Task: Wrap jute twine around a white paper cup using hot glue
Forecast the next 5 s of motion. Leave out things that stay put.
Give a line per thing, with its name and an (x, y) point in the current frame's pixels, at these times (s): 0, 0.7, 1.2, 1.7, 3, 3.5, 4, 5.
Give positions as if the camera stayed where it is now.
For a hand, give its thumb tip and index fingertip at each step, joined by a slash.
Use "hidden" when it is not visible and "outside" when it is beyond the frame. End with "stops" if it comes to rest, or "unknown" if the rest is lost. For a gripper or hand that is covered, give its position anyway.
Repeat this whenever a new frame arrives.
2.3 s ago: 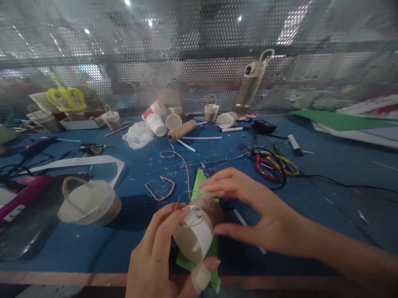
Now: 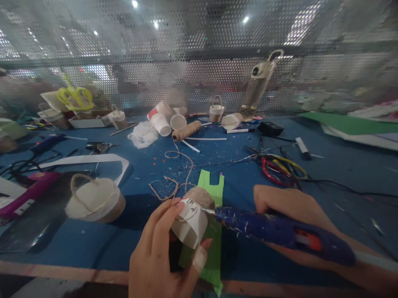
left hand: (196, 234)/(181, 205) (194, 237)/(182, 208) (199, 236)/(180, 205) (198, 233)/(174, 203) (196, 228)/(170, 202) (196, 230)/(172, 202) stops

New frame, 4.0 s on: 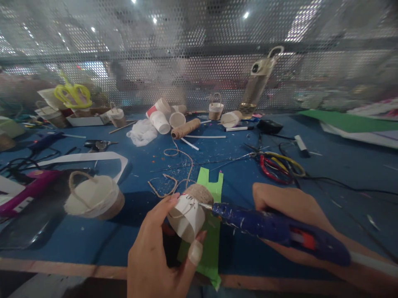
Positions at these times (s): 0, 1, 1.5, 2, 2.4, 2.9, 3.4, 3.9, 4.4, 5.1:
blue hot glue gun: (278, 228) (280, 230) (283, 233) (239, 203) (211, 186) stops
jute twine strand: (188, 174) (188, 174) (188, 174) (188, 174) (188, 174) (203, 201) (212, 198) (209, 202) (208, 205) (206, 208)
left hand: (192, 229)/(175, 200) (194, 228)/(174, 199) (191, 223)/(169, 197) (187, 225)/(166, 196) (187, 229)/(173, 201) (188, 227)/(173, 197) (187, 232)/(176, 201) (191, 235)/(183, 204) stops
right hand: (257, 219)/(272, 222) (259, 221)/(273, 222) (258, 221)/(274, 224) (243, 206)/(226, 184) (214, 229)/(204, 214) (211, 211)/(214, 214) (218, 216)/(224, 218) (215, 220)/(222, 223) (216, 225)/(224, 230) (216, 226)/(223, 235)

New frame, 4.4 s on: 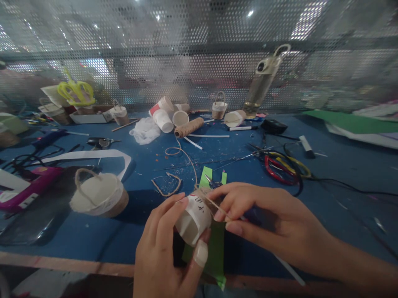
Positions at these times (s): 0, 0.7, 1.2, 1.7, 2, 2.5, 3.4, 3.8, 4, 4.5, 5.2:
small paper cup basket with twine handle: (100, 195) (100, 195) (100, 195) (100, 195) (100, 195) (100, 195) (100, 195) (100, 195) (100, 195) (96, 195) (102, 209)
jute twine strand: (215, 204) (212, 208) (211, 210) (213, 211) (213, 211) (213, 211) (209, 208) (195, 171) stops
left hand: (195, 234)/(187, 203) (196, 232)/(187, 201) (194, 232)/(186, 201) (195, 232)/(186, 201) (196, 233)/(188, 202) (196, 232)/(187, 200) (194, 230)/(184, 199) (193, 227)/(179, 196) (191, 226)/(179, 197) (193, 225)/(180, 199) (194, 225)/(175, 203)
right hand: (224, 225)/(233, 230) (224, 227)/(232, 236) (222, 235)/(226, 243) (228, 238)/(227, 245) (228, 236)/(227, 242) (231, 237)/(238, 245) (224, 235)/(226, 242) (229, 224)/(227, 234) (199, 209)/(193, 214) (109, 216)/(118, 197) (124, 226)/(118, 220)

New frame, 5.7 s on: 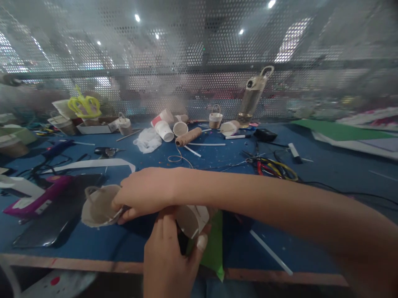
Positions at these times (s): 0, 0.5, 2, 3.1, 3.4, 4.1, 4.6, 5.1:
white paper cup partly wrapped in twine: (193, 220) (183, 210) (202, 213) (201, 213) (196, 209) (198, 208) (207, 207) (205, 201)
blue hot glue gun: (243, 219) hidden (240, 208) (252, 185) (255, 178) (249, 183) (249, 182) (259, 179)
small paper cup basket with twine handle: (103, 206) (110, 201) stops
left hand: (195, 223)/(179, 204) (191, 226)/(180, 205) (198, 224)/(192, 198) (182, 224)/(204, 209) (184, 218)/(201, 195) (186, 218)/(202, 189) (190, 215)/(210, 186) (198, 211)/(204, 181)
right hand: (121, 221)/(120, 214) (185, 231)/(176, 231) (260, 207)/(235, 197) (254, 189)/(244, 183) (247, 183)/(244, 181) (244, 188)/(238, 183) (244, 185)/(240, 182) (244, 183)/(245, 182)

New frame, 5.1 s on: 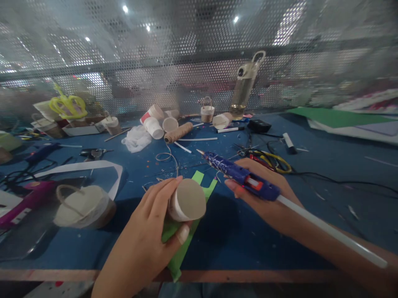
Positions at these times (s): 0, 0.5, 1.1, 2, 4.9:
blue hot glue gun: (241, 175) (250, 179) (247, 179) (251, 179) hidden
left hand: (179, 213)/(183, 181) (184, 214)/(185, 190) (174, 221)/(185, 192) (157, 216)/(182, 193) (167, 217)/(172, 189)
right hand: (228, 180)/(229, 179) (225, 187)/(230, 188) (224, 187)/(228, 186) (226, 190)/(230, 186) unknown

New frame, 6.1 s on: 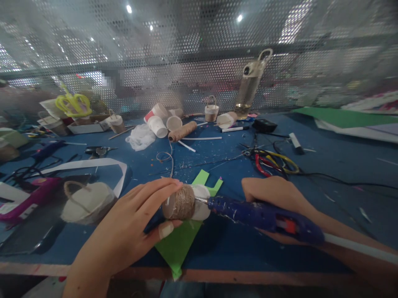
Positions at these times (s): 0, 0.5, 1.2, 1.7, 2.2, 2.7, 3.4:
white paper cup partly wrapped in twine: (187, 203) (189, 201) (192, 197) (185, 193) (182, 189) (176, 189) (183, 206)
blue hot glue gun: (264, 218) (235, 187) (249, 182) stops
jute twine strand: (172, 166) (172, 166) (172, 166) (201, 217) (206, 216) (208, 203) (209, 197)
left hand: (177, 217)/(179, 188) (176, 219)/(177, 185) (175, 220)/(170, 180) (171, 216)/(163, 172) (166, 207)/(166, 175) (166, 202)/(165, 178) (178, 222)/(178, 188)
right hand: (246, 208)/(259, 208) (233, 192)/(224, 168) (194, 230)/(180, 178) (196, 237)/(179, 200) (196, 251)/(207, 254) (216, 199)/(215, 208) (212, 201)/(212, 207)

